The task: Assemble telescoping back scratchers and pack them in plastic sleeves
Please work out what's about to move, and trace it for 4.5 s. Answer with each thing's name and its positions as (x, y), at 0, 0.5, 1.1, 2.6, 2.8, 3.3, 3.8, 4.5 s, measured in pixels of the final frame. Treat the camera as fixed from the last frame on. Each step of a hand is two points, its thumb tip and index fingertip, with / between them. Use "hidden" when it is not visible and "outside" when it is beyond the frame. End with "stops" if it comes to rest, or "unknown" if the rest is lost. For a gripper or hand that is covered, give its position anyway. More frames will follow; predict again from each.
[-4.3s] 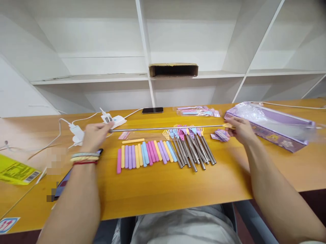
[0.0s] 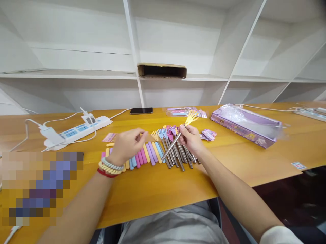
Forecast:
telescoping metal back scratcher with yellow claw: (178, 138) (188, 134) (188, 140) hidden hidden hidden hidden hidden
yellow handle grip: (112, 144) (112, 144) (119, 148) (156, 149) (124, 137) hidden hidden hidden
empty clear plastic sleeve: (130, 140) (130, 140) (130, 140) (130, 140) (130, 140) (130, 140) (135, 140) (146, 130)
left hand: (146, 134)/(144, 136) (116, 141)/(116, 142) (118, 146)/(120, 144) (156, 144)/(159, 142) (136, 138)/(135, 131) (135, 153)/(133, 151) (121, 142)/(127, 134) (128, 131)/(132, 128)
right hand: (181, 126)/(181, 133) (187, 121)/(186, 131) (181, 131)/(187, 138) (167, 150)/(165, 144) (170, 146)/(169, 140) (169, 149)/(166, 144) (170, 147)/(168, 144) (176, 133)/(175, 128)

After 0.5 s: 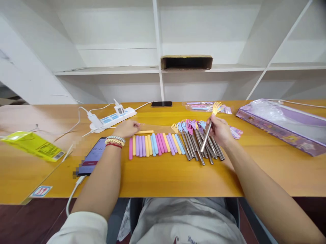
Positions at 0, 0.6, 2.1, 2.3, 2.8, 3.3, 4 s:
telescoping metal back scratcher with yellow claw: (209, 127) (208, 134) hidden hidden hidden hidden hidden
yellow handle grip: (145, 132) (145, 133) (183, 135) (153, 122) hidden hidden hidden
empty clear plastic sleeve: (157, 128) (157, 128) (157, 128) (157, 128) (157, 128) (156, 129) (167, 120)
left hand: (139, 129)/(140, 129) (141, 134)/(143, 132) (177, 134)/(179, 132) (158, 127)/(157, 121) (156, 141)/(154, 139) (143, 130)/(148, 124) (150, 120)/(154, 118)
right hand: (210, 114)/(207, 124) (201, 125)/(207, 132) (187, 141)/(186, 134) (190, 137)/(189, 131) (189, 140)/(186, 136) (190, 138)/(188, 136) (197, 125)/(196, 121)

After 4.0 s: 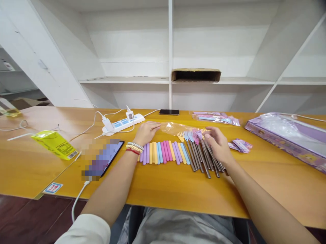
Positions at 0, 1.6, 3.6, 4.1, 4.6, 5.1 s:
empty clear plastic sleeve: (176, 128) (161, 120) (163, 133) (164, 136) (173, 138) (165, 124)
small pink label card: hidden hidden hidden (149, 136) (165, 133) (180, 130)
left hand: (159, 128)/(162, 125) (162, 117)/(156, 114) (166, 133)/(161, 119) (175, 134)/(176, 130) (180, 144)/(180, 141) (163, 122)/(161, 119)
right hand: (205, 136)/(204, 131) (218, 123)/(217, 127) (220, 138)/(220, 138) (234, 141)/(237, 140) (240, 137)/(239, 137) (240, 139)/(247, 142)

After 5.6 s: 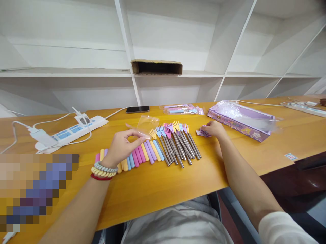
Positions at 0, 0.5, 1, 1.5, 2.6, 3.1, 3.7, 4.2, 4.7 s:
empty clear plastic sleeve: (144, 126) (155, 146) (180, 171) (176, 177) (144, 194) (147, 187) (148, 181) (158, 183) (162, 161)
small pink label card: hidden hidden hidden (151, 134) (166, 149) (201, 113) hidden hidden hidden
left hand: (147, 139)/(146, 139) (157, 154)/(159, 156) (182, 188)/(180, 188) (159, 139)/(156, 141) (167, 154)/(165, 158) (165, 151)/(164, 156) (166, 149)/(164, 146) (169, 151)/(168, 154) (146, 132)/(147, 135)
right hand: (202, 128)/(207, 130) (195, 121)/(195, 126) (172, 153)/(163, 137) (166, 152)/(168, 139) (174, 143)/(171, 145) (204, 114)/(202, 117) (200, 118)/(200, 121) (170, 154)/(170, 155) (167, 163)/(161, 143)

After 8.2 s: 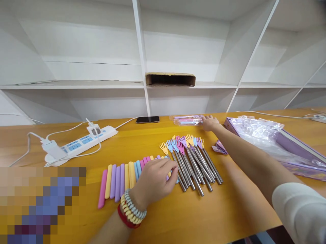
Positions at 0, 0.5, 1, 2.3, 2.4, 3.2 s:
purple cardboard display box: (275, 146) (275, 146) (278, 142) (285, 143) stops
blue back scratcher in clear sleeve: hidden hidden hidden (193, 117) (194, 121) (143, 138)
left hand: (174, 169)/(176, 171) (175, 168)/(177, 170) (174, 168)/(176, 171) (165, 156)/(166, 158) (155, 146)/(157, 148) (161, 147)/(159, 147)
right hand: (204, 125)/(201, 117) (244, 154)/(252, 142) (260, 150)/(265, 140) (211, 115)/(206, 114) (213, 116)/(205, 114) (177, 181)/(170, 171)

